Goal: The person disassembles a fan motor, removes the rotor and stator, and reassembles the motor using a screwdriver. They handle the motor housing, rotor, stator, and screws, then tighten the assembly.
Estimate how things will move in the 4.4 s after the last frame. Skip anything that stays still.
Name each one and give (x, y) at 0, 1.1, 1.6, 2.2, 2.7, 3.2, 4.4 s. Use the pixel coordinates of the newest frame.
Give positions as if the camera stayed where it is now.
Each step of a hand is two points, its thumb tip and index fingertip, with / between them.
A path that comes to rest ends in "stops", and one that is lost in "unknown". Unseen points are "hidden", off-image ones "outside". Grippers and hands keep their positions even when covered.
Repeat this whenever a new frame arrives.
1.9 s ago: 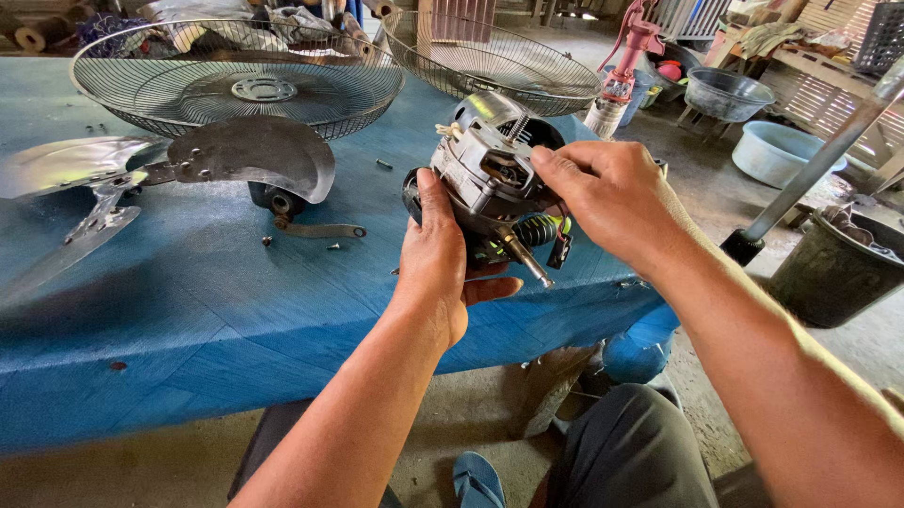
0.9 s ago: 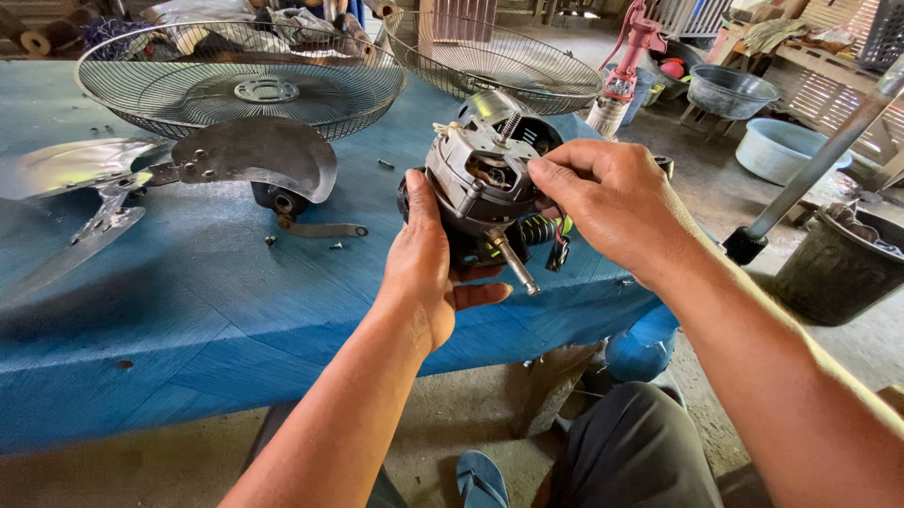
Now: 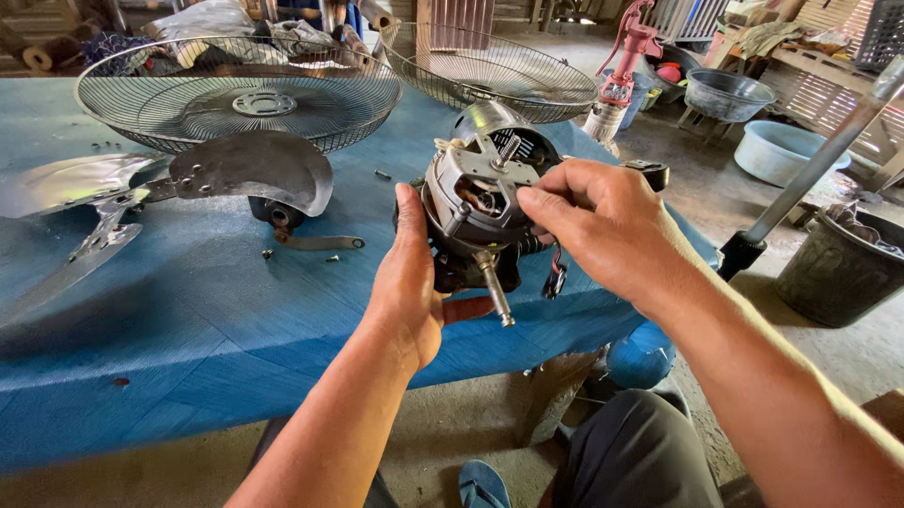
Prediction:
fan motor with shaft and wired capacitor: (477, 198) (478, 234) (465, 231) (440, 218) (428, 213) (431, 216) (422, 209)
green and black screwdriver: (534, 241) (534, 241) (534, 241) (534, 241) (529, 239) (528, 230) (584, 245)
left hand: (402, 188)/(470, 212) (418, 194)/(473, 214) (405, 194)/(466, 204) (389, 195)/(451, 202) (385, 196)/(448, 203) stops
right hand: (527, 195)/(532, 211) (525, 279)/(529, 276) (567, 219)/(558, 230) (585, 214)/(590, 198) (548, 251)/(551, 229) (536, 245)/(543, 216) (631, 235)/(625, 230)

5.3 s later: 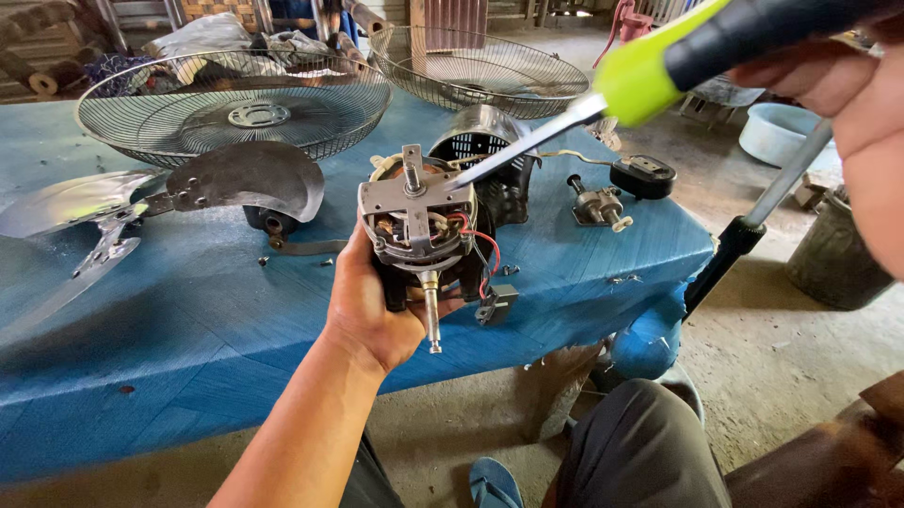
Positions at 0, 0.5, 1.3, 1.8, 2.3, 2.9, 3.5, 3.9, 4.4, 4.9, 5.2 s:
fan motor with shaft and wired capacitor: (418, 219) (412, 239) (409, 240) (438, 245) (422, 237) (412, 232) (427, 221) (428, 220) (416, 228) (418, 214) (419, 213)
green and black screwdriver: (664, 71) hidden (374, 174) (369, 158) (364, 157) (457, 129) (511, 63) (530, 74) (468, 149) outside (807, 108)
left hand: (372, 202)/(436, 200) (365, 205)/(433, 200) (356, 212)/(429, 206) (369, 204)/(437, 204) (355, 206)/(429, 199) stops
right hand: (792, 40)/(755, 48) (498, 184)/(510, 58) (382, 241)/(371, 106) (444, 131)/(447, 50) (423, 156)/(442, 41) (419, 196)/(429, 80) (493, 149)/(501, 53) (505, 142)/(527, 29) (428, 197)/(453, 95) outside outside/(859, 116)

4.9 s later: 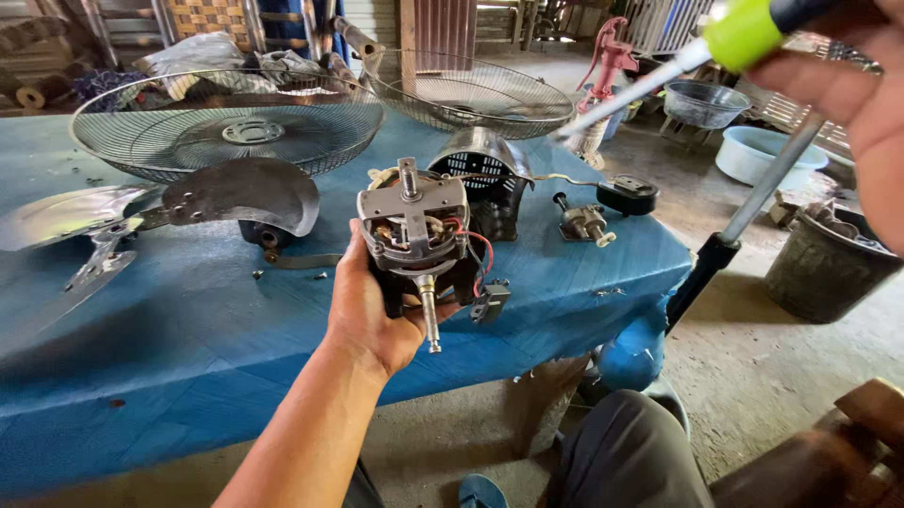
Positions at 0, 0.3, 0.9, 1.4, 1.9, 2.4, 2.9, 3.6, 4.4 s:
fan motor with shaft and wired capacitor: (414, 226) (415, 225) (416, 226) (415, 229) (424, 232) (429, 231) (431, 231) (424, 231) (432, 233)
green and black screwdriver: (749, 31) (776, 129) (733, 122) (521, 67) (395, 124) hidden hidden (399, 159) (399, 159)
right hand: (805, 13)/(772, 10) (872, 91)/(823, 135) (832, 114)/(741, 144) (536, 37)/(516, 55) (410, 128)/(402, 121) (405, 167)/(399, 159) (389, 199)/(398, 176) (520, 99)/(525, 101) (535, 214)/(532, 224)

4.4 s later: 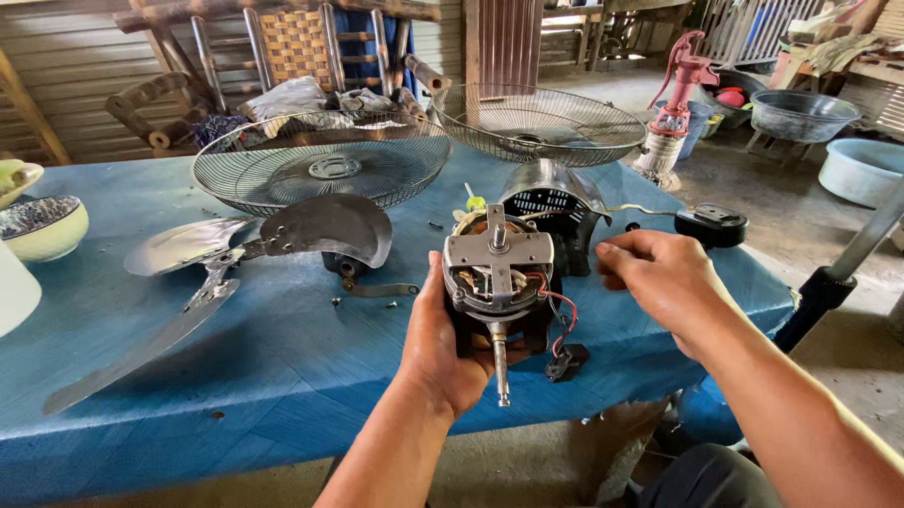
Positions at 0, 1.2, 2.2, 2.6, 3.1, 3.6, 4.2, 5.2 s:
fan motor with shaft and wired capacitor: (497, 270) (499, 256) (479, 255) (479, 254) (478, 254) (477, 256) (473, 252) (461, 249)
black vented motor housing cover: (554, 206) (554, 206) (554, 206) (554, 206) (554, 206) (554, 206) (527, 197) (509, 189)
left hand: (433, 252)/(503, 255) (435, 238)/(503, 252) (425, 241)/(495, 250) (425, 241)/(494, 252) (424, 243)/(494, 250) (424, 246)/(491, 252) (425, 244)/(492, 247) (435, 245)/(482, 250)
right hand: (603, 249)/(600, 259) (606, 234)/(613, 216) (592, 238)/(613, 208) (591, 259)/(613, 234) (581, 266)/(600, 240) (574, 262)/(597, 231) (569, 208)/(575, 194) (588, 245)/(593, 233)

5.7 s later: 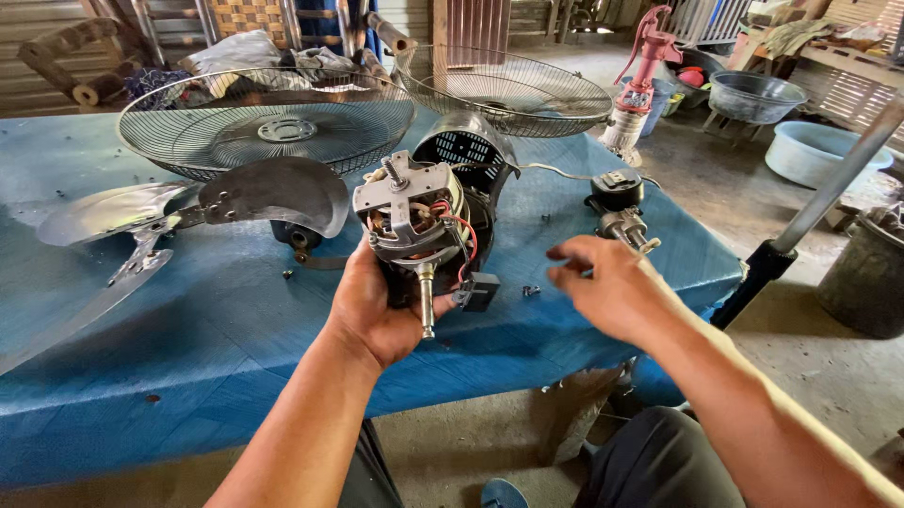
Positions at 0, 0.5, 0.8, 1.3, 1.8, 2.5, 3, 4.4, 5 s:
left hand: (382, 213)/(432, 214) (379, 213)/(436, 219) (383, 220)/(439, 225) (381, 216)/(437, 221) (383, 215)/(436, 225) (384, 215)/(439, 218) (382, 215)/(441, 218) (378, 215)/(434, 221) (388, 203)/(458, 216)
right hand: (552, 273)/(552, 254) (530, 288)/(529, 277) (538, 279)/(533, 267) (547, 274)/(539, 261) (527, 224)/(529, 229) (547, 226)/(516, 227) (504, 232)/(491, 245) (686, 178)/(684, 171) (398, 157)/(388, 130)

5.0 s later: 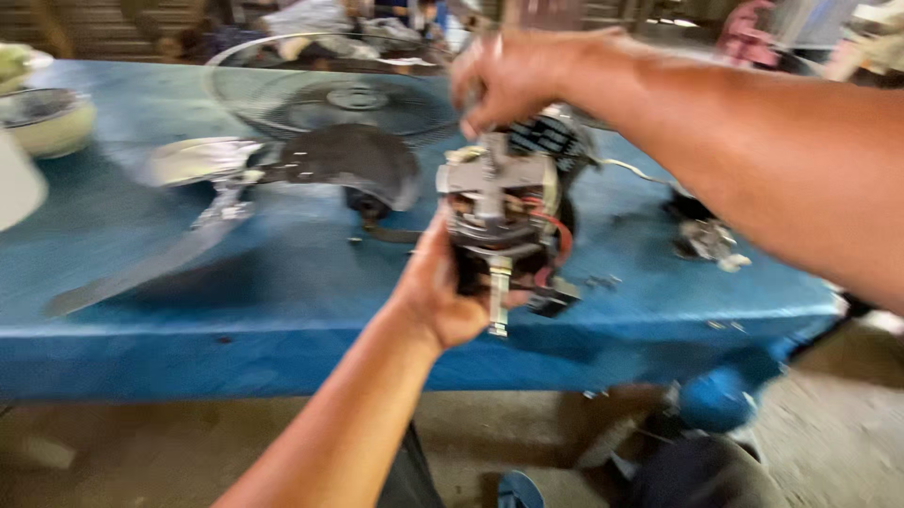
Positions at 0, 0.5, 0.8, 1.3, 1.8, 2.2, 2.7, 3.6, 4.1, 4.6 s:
green and black screwdriver: hidden (462, 177) (455, 177) (455, 180) hidden hidden hidden (437, 179) (463, 31) hidden
left hand: (463, 182)/(536, 203) (439, 194)/(519, 203) (435, 193)/(514, 206) (437, 194)/(517, 209) (436, 194)/(515, 205) (434, 193)/(517, 204) (435, 192)/(516, 201) (439, 193)/(521, 201) stops
right hand: (471, 136)/(463, 107) (485, 160)/(450, 168) (447, 162)/(448, 160) (465, 175)/(444, 179) (468, 182)/(451, 180) (471, 188)/(455, 182) (483, 187)/(465, 185) (449, 168)/(429, 171) (478, 76)/(468, 50) unknown

